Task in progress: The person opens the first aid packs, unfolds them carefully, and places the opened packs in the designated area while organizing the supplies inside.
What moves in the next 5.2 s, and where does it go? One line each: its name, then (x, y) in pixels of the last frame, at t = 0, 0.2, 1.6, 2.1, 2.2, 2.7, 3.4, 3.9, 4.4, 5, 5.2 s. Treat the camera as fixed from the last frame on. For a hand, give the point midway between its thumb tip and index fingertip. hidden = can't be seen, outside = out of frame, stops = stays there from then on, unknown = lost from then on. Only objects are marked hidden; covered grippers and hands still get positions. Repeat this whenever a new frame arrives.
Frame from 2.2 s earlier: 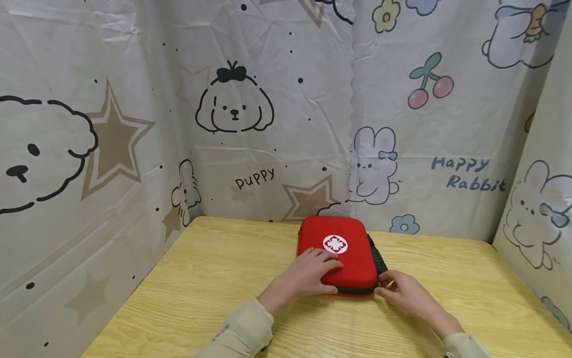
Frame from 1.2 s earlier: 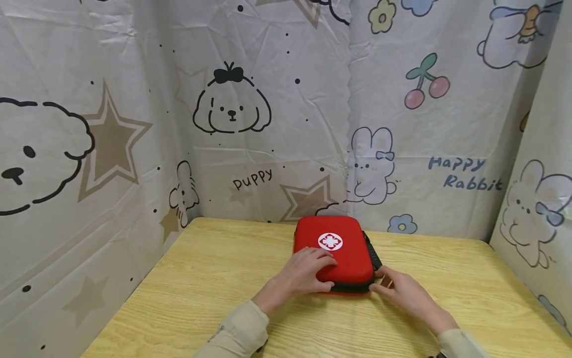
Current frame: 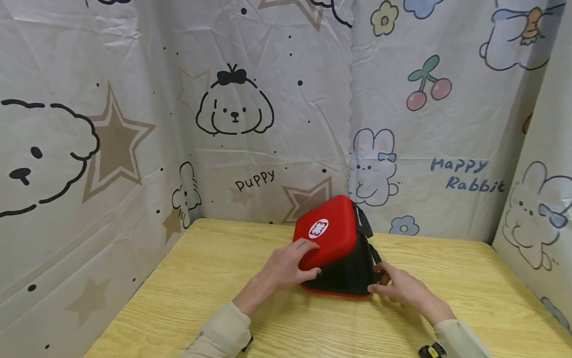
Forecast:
red first aid case: (335, 249) (336, 247) (324, 249) (321, 252) (320, 253) (320, 256) stops
left hand: (317, 256) (313, 254) (284, 237) (267, 239) (264, 241) (252, 253) (251, 267) (254, 263) (279, 255) (310, 247) (319, 246)
right hand: (367, 277) (367, 277) (373, 278) (384, 277) (386, 276) (388, 278) (393, 277) stops

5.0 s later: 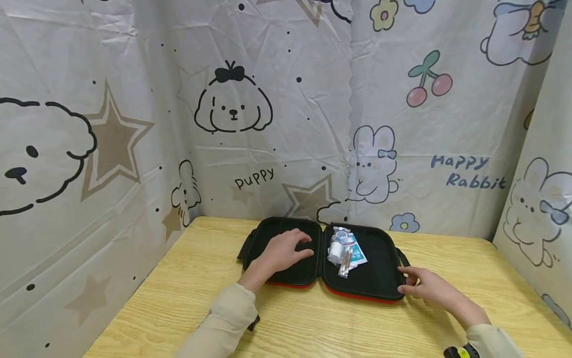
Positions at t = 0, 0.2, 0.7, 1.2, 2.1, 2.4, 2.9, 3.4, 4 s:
white gauze roll: (335, 252) (335, 252) (335, 250) (337, 252) (328, 247) (313, 249) (280, 246) (263, 251) (265, 259)
left hand: (310, 245) (319, 244) (336, 245) (338, 251) (325, 245) (310, 248) (281, 246) (262, 251) (264, 261)

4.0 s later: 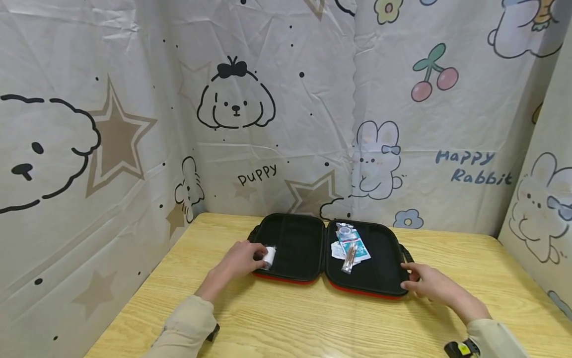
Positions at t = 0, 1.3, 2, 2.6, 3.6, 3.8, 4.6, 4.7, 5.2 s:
white gauze roll: (268, 256) (270, 255) (278, 259) (283, 260) (297, 264) stops
left hand: (267, 257) (271, 251) (278, 255) (276, 245) (285, 243) (281, 241) (288, 236) (293, 234) (322, 232)

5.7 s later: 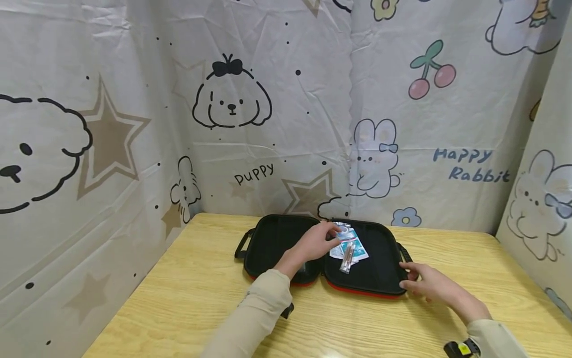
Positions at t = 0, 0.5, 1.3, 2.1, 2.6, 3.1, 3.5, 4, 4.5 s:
packet of cotton swabs: (348, 259) (347, 256) (345, 249) (306, 224) (281, 227) (264, 232) (258, 238) (257, 247) (266, 248)
left hand: (339, 234) (350, 251) (347, 251) (302, 226) (276, 226) (257, 230) (252, 235) (252, 243) (261, 243)

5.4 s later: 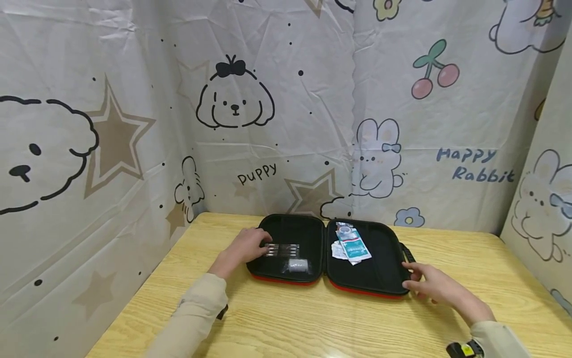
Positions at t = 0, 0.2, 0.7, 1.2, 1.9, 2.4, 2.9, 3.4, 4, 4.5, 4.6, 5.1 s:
packet of cotton swabs: (282, 251) (282, 251) (289, 253) (293, 251) (297, 251) (302, 253) (307, 253) stops
left hand: (270, 243) (266, 248) (275, 247) (278, 246) (279, 245) (281, 247) (280, 241) (298, 232) (324, 223) (337, 217) (340, 218) (344, 228)

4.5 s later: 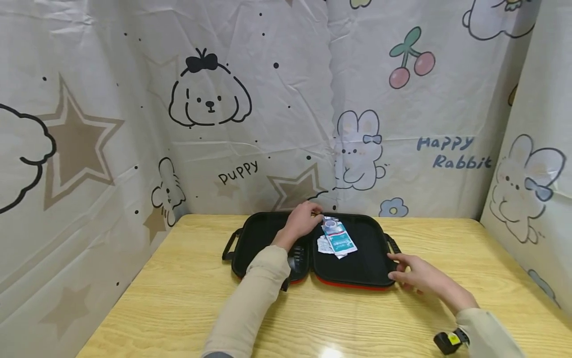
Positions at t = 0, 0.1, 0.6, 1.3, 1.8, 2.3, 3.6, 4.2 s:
small wrapped tape roll: (330, 224) (330, 224) (329, 224) (321, 220) (307, 216) (285, 217) (249, 234) (259, 237)
left hand: (322, 212) (325, 213) (329, 223) (321, 219) (308, 215) (287, 218) (250, 233) (259, 231)

